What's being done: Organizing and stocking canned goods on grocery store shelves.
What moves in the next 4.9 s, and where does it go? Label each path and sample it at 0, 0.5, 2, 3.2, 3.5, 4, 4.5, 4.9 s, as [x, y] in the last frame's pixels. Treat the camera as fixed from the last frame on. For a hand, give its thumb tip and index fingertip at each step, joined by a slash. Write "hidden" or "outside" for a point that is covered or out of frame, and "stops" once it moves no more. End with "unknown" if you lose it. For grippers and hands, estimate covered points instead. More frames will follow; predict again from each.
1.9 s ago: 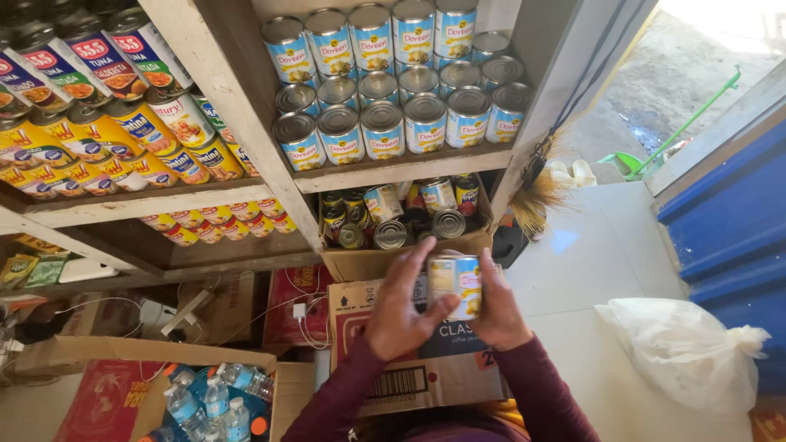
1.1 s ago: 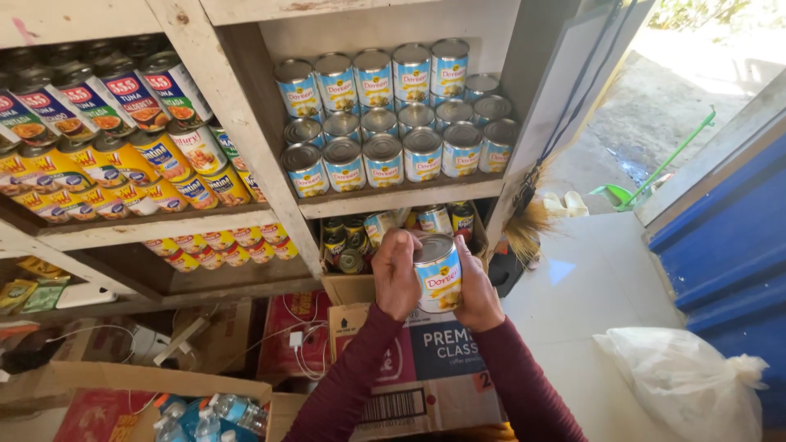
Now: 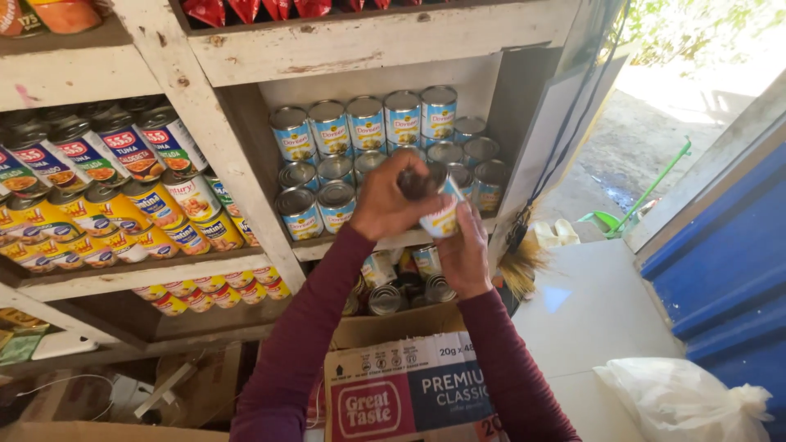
light blue Doreen milk can: [436, 203] [478, 94] [485, 94] [471, 107] stops
light blue Doreen milk can: [377, 268] [377, 268] hidden [383, 258] [380, 261] [388, 308] [355, 362] [325, 358]
left hand: [447, 205]/[423, 183] [487, 103]/[474, 77] [478, 103]/[486, 90] [397, 266]/[359, 245] [392, 269]/[355, 253] [414, 312]/[379, 277] [359, 333]/[359, 318] [293, 320]/[325, 317]
right hand: [465, 207]/[450, 192] [432, 178]/[453, 150] [436, 198]/[442, 174] [394, 359]/[408, 353] [391, 355]/[402, 343] [380, 331]/[401, 282] [379, 348]/[375, 324] [351, 327]/[349, 299]

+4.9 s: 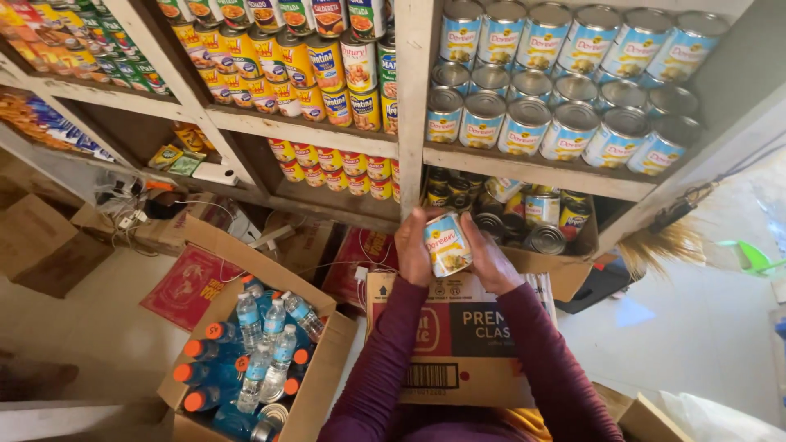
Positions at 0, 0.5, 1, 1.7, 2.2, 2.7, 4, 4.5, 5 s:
light blue Doreen milk can: [446, 244] [460, 243] [495, 242] [490, 207] [497, 158] [509, 41] [461, 44] [470, 50] [470, 50]
left hand: [415, 209]/[442, 217] [454, 213]/[456, 204] [474, 195]/[494, 211] [458, 149]/[483, 180] [497, 148]/[484, 126] [495, 38]/[503, 30] [475, 39]/[469, 41] [503, 207]/[499, 201] [504, 237]/[488, 219]
right hand: [460, 237]/[461, 214] [482, 222]/[449, 229] [493, 254]/[510, 218] [515, 192]/[485, 195] [515, 157]/[513, 147] [509, 56]/[523, 38] [469, 59]/[473, 36] [512, 228]/[513, 210] [487, 279]/[488, 271]

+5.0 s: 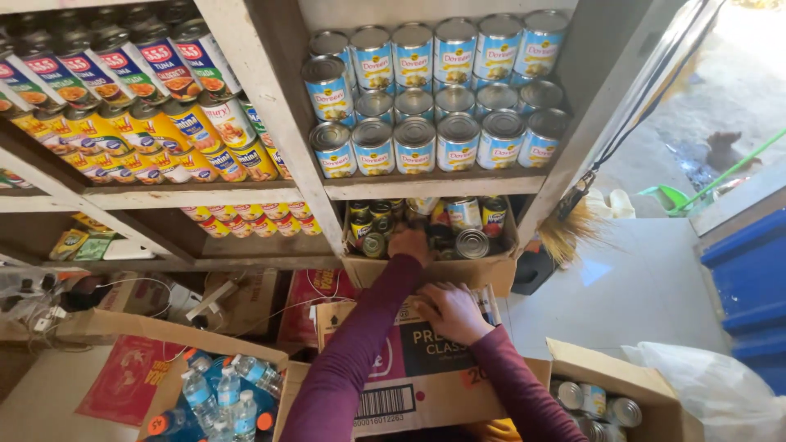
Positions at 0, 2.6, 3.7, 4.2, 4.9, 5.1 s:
light blue Doreen milk can: [437, 239] [433, 224] [497, 262] [464, 335] [436, 360] [436, 351]
left hand: [436, 252]/[417, 237] [429, 250]/[419, 224] [466, 245]/[459, 210] [451, 287]/[443, 274] [419, 273]/[425, 286] [394, 261]/[426, 269]
right hand: [418, 306]/[419, 296] [472, 374]/[482, 364] [469, 284]/[503, 230] [461, 296]/[449, 269] [472, 283]/[428, 267] [477, 277]/[436, 259]

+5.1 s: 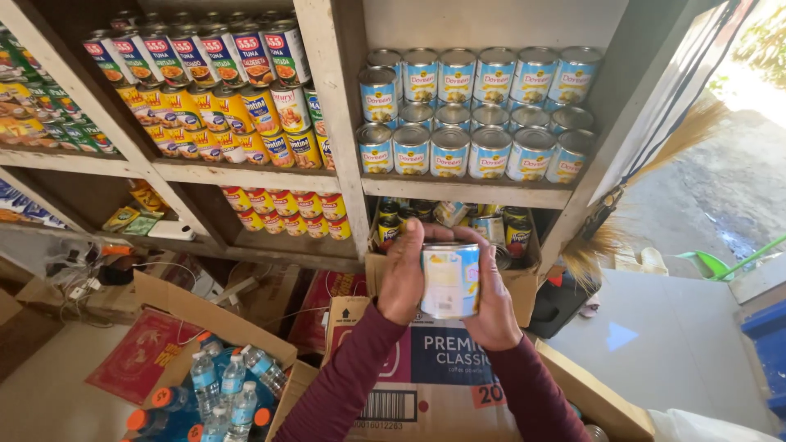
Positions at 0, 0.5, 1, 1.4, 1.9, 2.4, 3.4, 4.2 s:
light blue Doreen milk can: [450, 280] [442, 244] [448, 125] [430, 86] [422, 88] stops
left hand: [416, 227]/[444, 242] [434, 233]/[428, 218] [422, 119]/[436, 106] [412, 71]/[424, 65] [409, 75]/[416, 69] [411, 74]/[416, 68] [421, 137]/[429, 108] [451, 300]/[446, 301]
right hand: [492, 247]/[455, 231] [469, 245]/[469, 222] [454, 131]/[465, 115] [433, 90]/[443, 74] [427, 91]/[435, 76] [425, 91]/[433, 75] [449, 165]/[449, 158] [477, 251]/[496, 229]

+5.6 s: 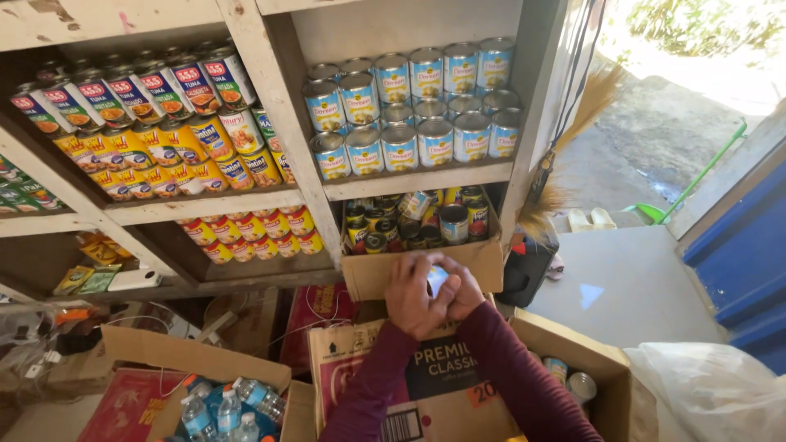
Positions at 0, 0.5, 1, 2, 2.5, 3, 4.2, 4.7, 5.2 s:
light blue Doreen milk can: [436, 281] [426, 283] [417, 285] [414, 290] [408, 268] [407, 227] [407, 179] [401, 107] [396, 93]
left hand: [441, 268]/[433, 257] [408, 250]/[428, 256] [415, 274]/[407, 265] [416, 271]/[406, 264] [385, 239]/[391, 231] [416, 233]/[405, 187] [393, 177]/[389, 166] [388, 100]/[383, 89] [385, 89]/[383, 80]
right hand: [438, 256]/[424, 259] [425, 286]/[440, 269] [441, 257]/[417, 261] [423, 282]/[432, 252] [417, 247]/[411, 238] [394, 257]/[430, 173] [423, 172]/[430, 161] [412, 100]/[420, 90] [407, 90]/[413, 80]

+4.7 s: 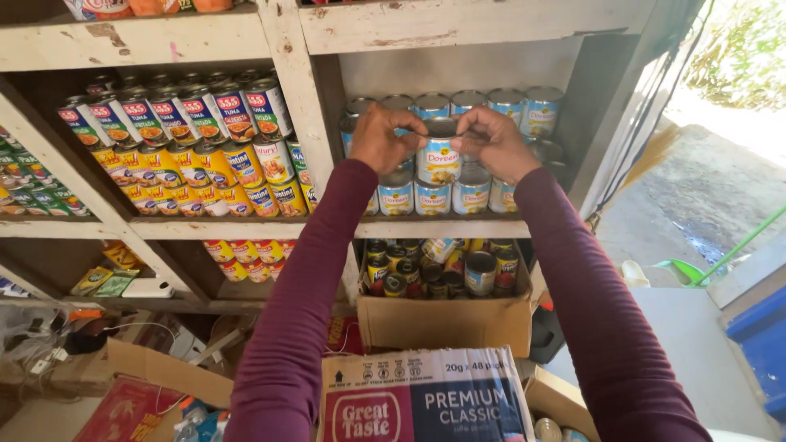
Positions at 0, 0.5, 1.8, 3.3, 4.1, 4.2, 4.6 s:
light blue Doreen milk can: [438, 152] [432, 135] stops
left hand: [425, 143]/[422, 132] [422, 129]/[420, 121] [420, 135]/[420, 130] [403, 144]/[403, 125] stops
right hand: [450, 145]/[460, 136] [444, 132]/[451, 123] [441, 140]/[447, 131] [430, 149]/[448, 131] [428, 148]/[448, 130] [428, 148]/[448, 130] [428, 154]/[451, 116]

